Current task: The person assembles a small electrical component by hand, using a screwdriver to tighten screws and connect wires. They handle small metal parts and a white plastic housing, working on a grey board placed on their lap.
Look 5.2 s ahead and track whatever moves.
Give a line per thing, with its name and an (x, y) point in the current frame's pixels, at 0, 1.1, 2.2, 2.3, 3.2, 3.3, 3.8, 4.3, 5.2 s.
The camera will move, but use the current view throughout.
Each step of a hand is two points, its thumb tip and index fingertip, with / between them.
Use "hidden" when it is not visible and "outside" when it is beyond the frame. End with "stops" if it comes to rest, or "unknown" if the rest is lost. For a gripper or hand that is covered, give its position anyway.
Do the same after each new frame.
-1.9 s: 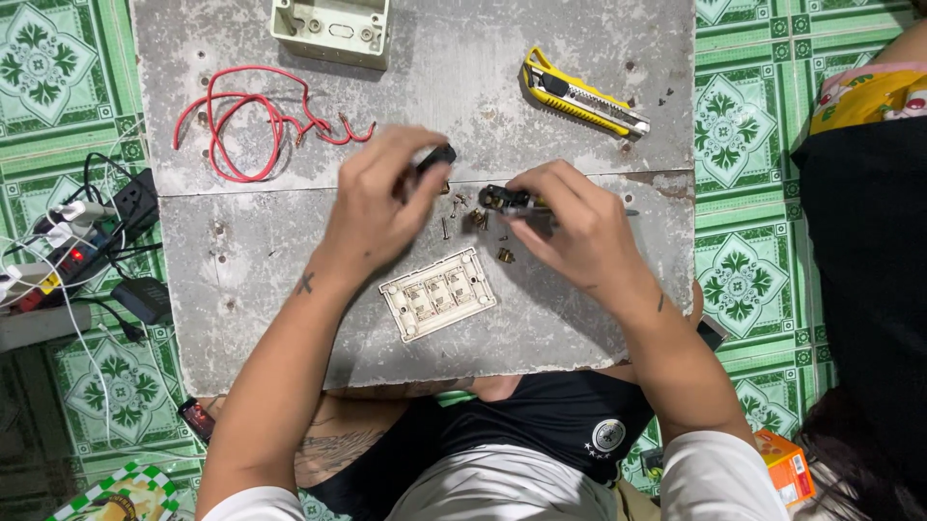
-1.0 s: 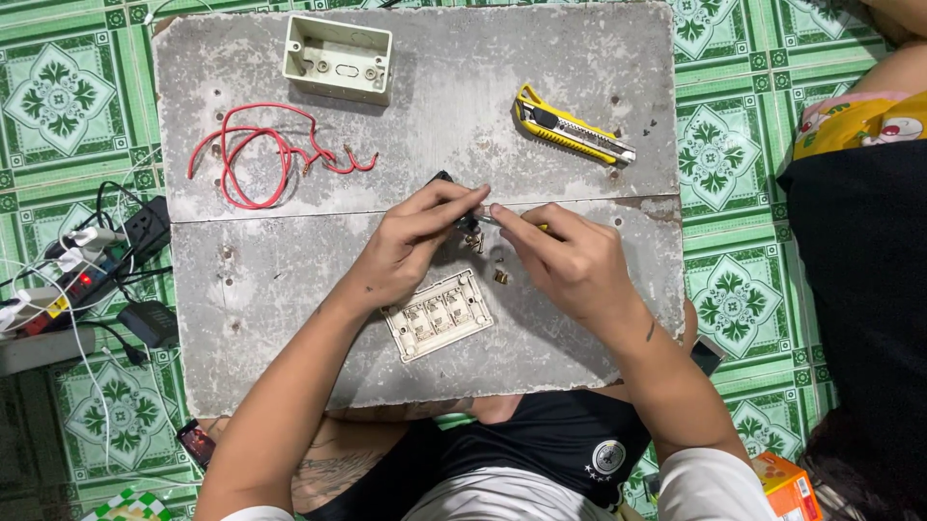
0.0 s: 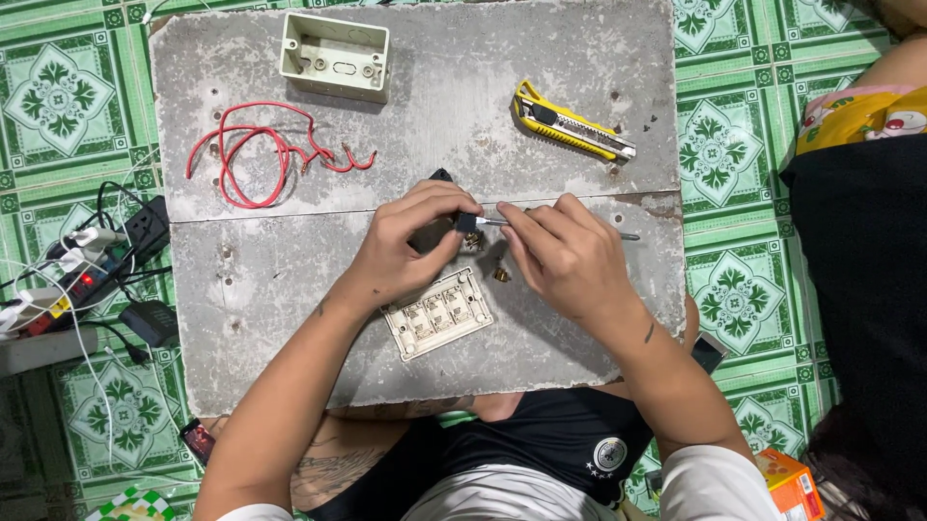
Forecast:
black plastic socket module: (463, 221) (467, 219) (468, 219) (470, 220) (458, 220) (456, 221) (449, 219) (455, 198) (454, 212)
metal screwdriver shaft: (558, 229) (556, 233) (559, 230) (562, 229) (567, 212) (566, 212) (564, 214) (559, 220) (551, 231)
left hand: (464, 228)/(475, 209) (464, 227)/(477, 207) (461, 227)/(479, 206) (463, 228)/(480, 209) (469, 231)/(470, 207) (469, 233)/(468, 207) (472, 236)/(446, 215) (453, 212)/(449, 177) (460, 224)/(457, 195)
right hand: (513, 222)/(501, 207) (515, 221)/(501, 217) (511, 221)/(495, 226) (516, 218)/(498, 227) (521, 199)/(511, 199) (523, 197)/(510, 196) (522, 201)/(505, 193) (512, 221)/(490, 203) (506, 221)/(492, 209)

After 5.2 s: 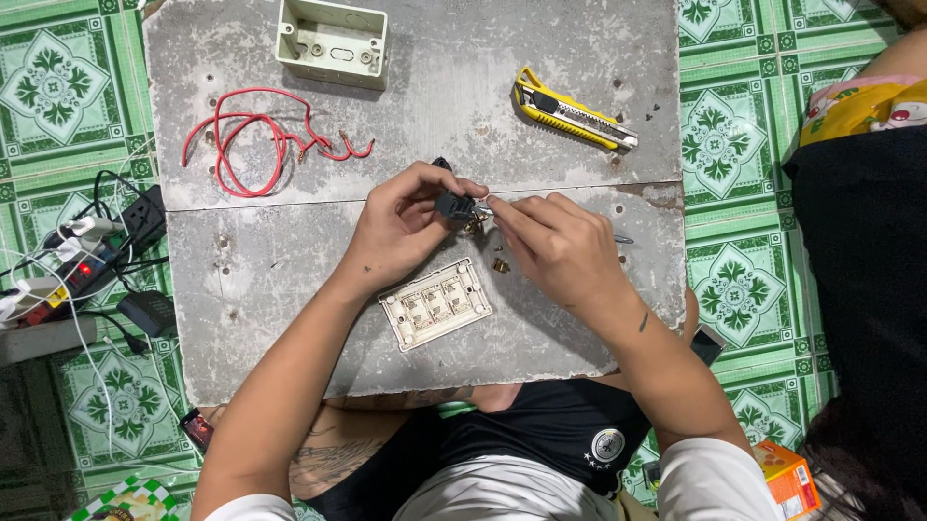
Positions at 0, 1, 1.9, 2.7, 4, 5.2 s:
black plastic socket module: (455, 205) (462, 214) (469, 217) (477, 183) (516, 122) (516, 122)
black plastic socket module: hidden hidden hidden hidden (371, 179) (322, 267)
metal screwdriver shaft: (553, 226) (556, 232) (566, 217) (587, 202) (608, 298) (587, 271)
left hand: (461, 218)/(458, 188) (462, 223)/(472, 205) (458, 225)/(480, 202) (483, 200)/(482, 163) (348, 160)/(365, 157) (331, 269)/(313, 248)
right hand: (508, 215)/(493, 203) (512, 212)/(498, 210) (505, 213)/(496, 204) (543, 183)/(536, 168) (551, 280)/(538, 271) (550, 263)/(545, 245)

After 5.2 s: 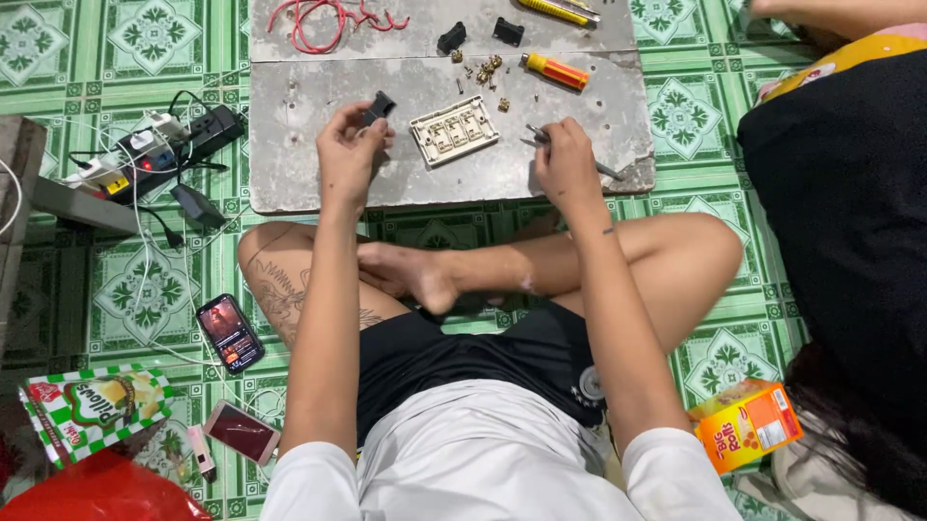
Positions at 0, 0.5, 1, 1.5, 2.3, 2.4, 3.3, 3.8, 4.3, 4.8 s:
black plastic socket module: (377, 109) (396, 121) (411, 149) (411, 140) (416, 129) (413, 119) (440, 36) (446, 50) stops
metal screwdriver shaft: (575, 152) (533, 124) (472, 84) (471, 84) (485, 86) (515, 93) (604, 88) stops
left hand: (381, 119)/(370, 104) (407, 145)/(400, 125) (430, 171)/(425, 150) (427, 157)/(425, 141) (425, 151)/(428, 129) (419, 138)/(424, 112) (446, 71)/(428, 52) (391, 83)/(380, 67) (475, 197)/(423, 115) (404, 183)/(417, 135)
right hand: (546, 152)/(542, 137) (506, 162)/(485, 141) (469, 147)/(456, 139) (459, 145)/(460, 139) (477, 138)/(464, 130) (505, 126)/(491, 117) (581, 117)/(567, 100) (488, 230)/(486, 239) (438, 234)/(467, 251) (451, 267)/(467, 266)

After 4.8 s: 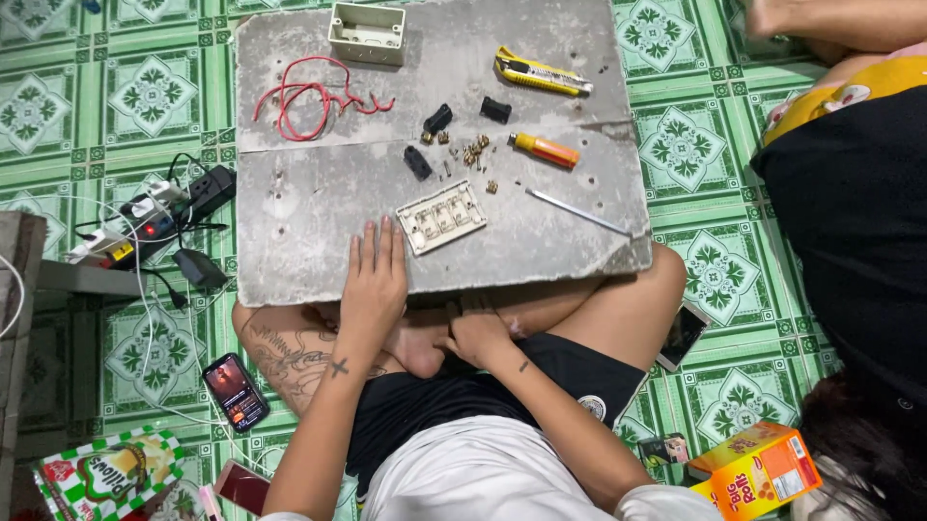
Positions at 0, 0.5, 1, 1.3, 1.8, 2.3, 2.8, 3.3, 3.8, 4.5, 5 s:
black plastic socket module: (417, 162) (417, 162) (417, 162) (417, 162) (417, 162) (417, 162) (417, 139) (419, 116) (413, 131) (407, 133) (399, 187)
metal screwdriver shaft: (578, 211) (578, 211) (571, 203) (568, 198) (562, 191) (562, 186) hidden hidden hidden hidden hidden
small brass terminal: hidden hidden hidden hidden hidden hidden (448, 134) (461, 119) (448, 132) hidden hidden
left hand: (388, 273)/(398, 228) (317, 354)/(316, 350) (279, 393)/(281, 419) (282, 389)/(264, 392) (288, 400)/(293, 428) (345, 296)/(349, 298) (425, 166)/(421, 142) (422, 133)/(422, 125) (448, 137)/(442, 121) (421, 135)/(421, 125) (422, 192)/(396, 152)
right hand: (444, 342)/(460, 335) (509, 303)/(505, 299) (528, 199)/(522, 191) (506, 188)/(506, 172) (538, 215)/(540, 197) (539, 201)/(539, 186) (454, 110)/(452, 77) (466, 131)/(465, 107) (462, 135)/(453, 117) (465, 127)/(457, 123) (462, 108)/(476, 100)

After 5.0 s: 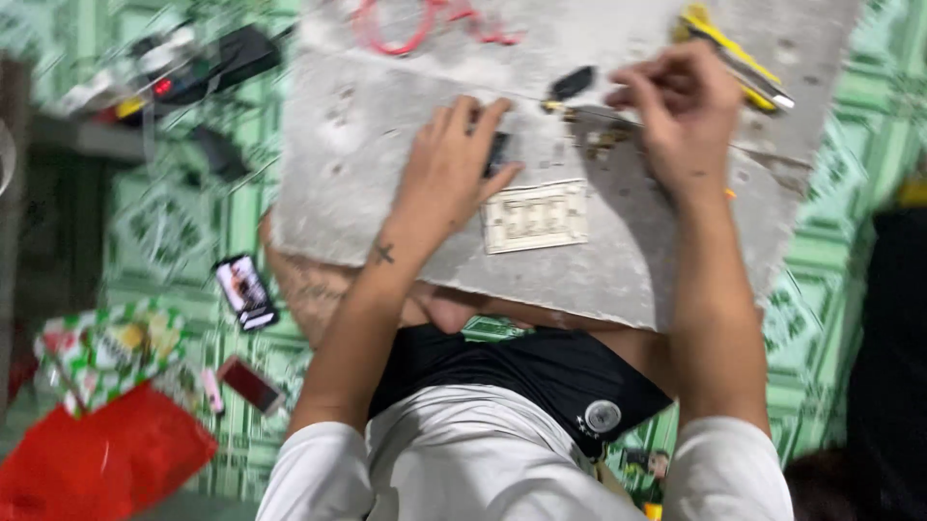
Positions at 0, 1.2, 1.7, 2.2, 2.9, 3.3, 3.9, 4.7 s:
small brass terminal: hidden hidden hidden hidden (612, 119) (596, 130) (586, 143) (583, 136)
left hand: (519, 162)/(507, 99) (263, 294)/(235, 293) (255, 293)/(236, 291) (189, 282)/(174, 274) (618, 127)/(619, 106) (595, 123)/(586, 135) (588, 126)/(561, 154) (579, 127)/(553, 154)
right hand: (623, 77)/(652, 77) (644, 73)/(647, 74) (649, 66)/(658, 61) (628, 88)/(645, 91) (621, 123)/(619, 112) (600, 135)/(599, 136) (593, 151)/(599, 158) (598, 143)/(592, 142)

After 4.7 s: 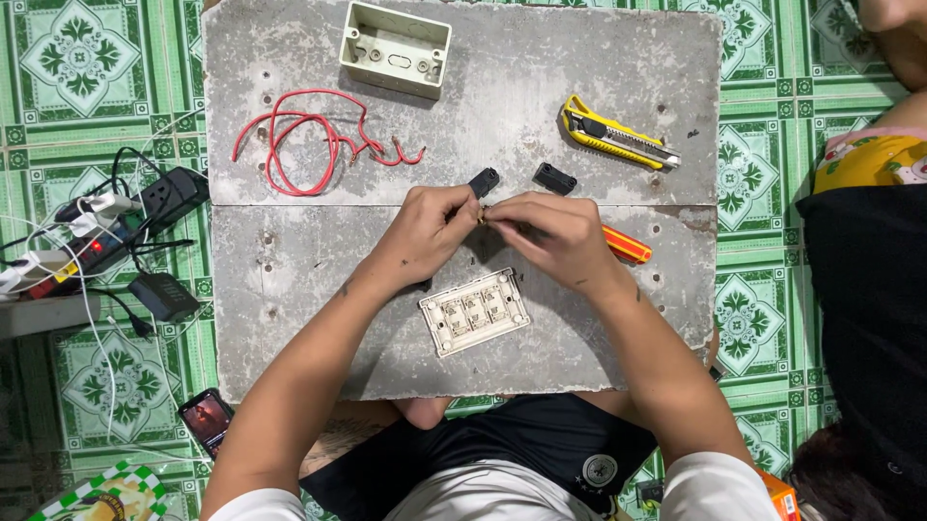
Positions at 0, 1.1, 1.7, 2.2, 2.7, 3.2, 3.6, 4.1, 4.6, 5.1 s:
black plastic socket module: (407, 272) (407, 272) (407, 272) (428, 252) (456, 225) (460, 206) (464, 205) (470, 216) (456, 186) (474, 206)
left hand: (477, 205)/(461, 233) (469, 195)/(462, 246) (482, 225)/(487, 225) (426, 266)/(418, 248) (441, 229)/(473, 206) (461, 210)/(482, 180) (473, 225)/(470, 180) (482, 241)/(471, 200) (462, 205)/(451, 167) (478, 224)/(479, 185)
right hand: (497, 220)/(491, 222) (496, 221)/(500, 225) (493, 218)/(485, 209) (487, 218)/(488, 205) (509, 209)/(506, 189) (513, 208)/(520, 185) (504, 218)/(513, 210) (495, 217)/(488, 217) (488, 212)/(492, 200) (500, 201)/(503, 201)

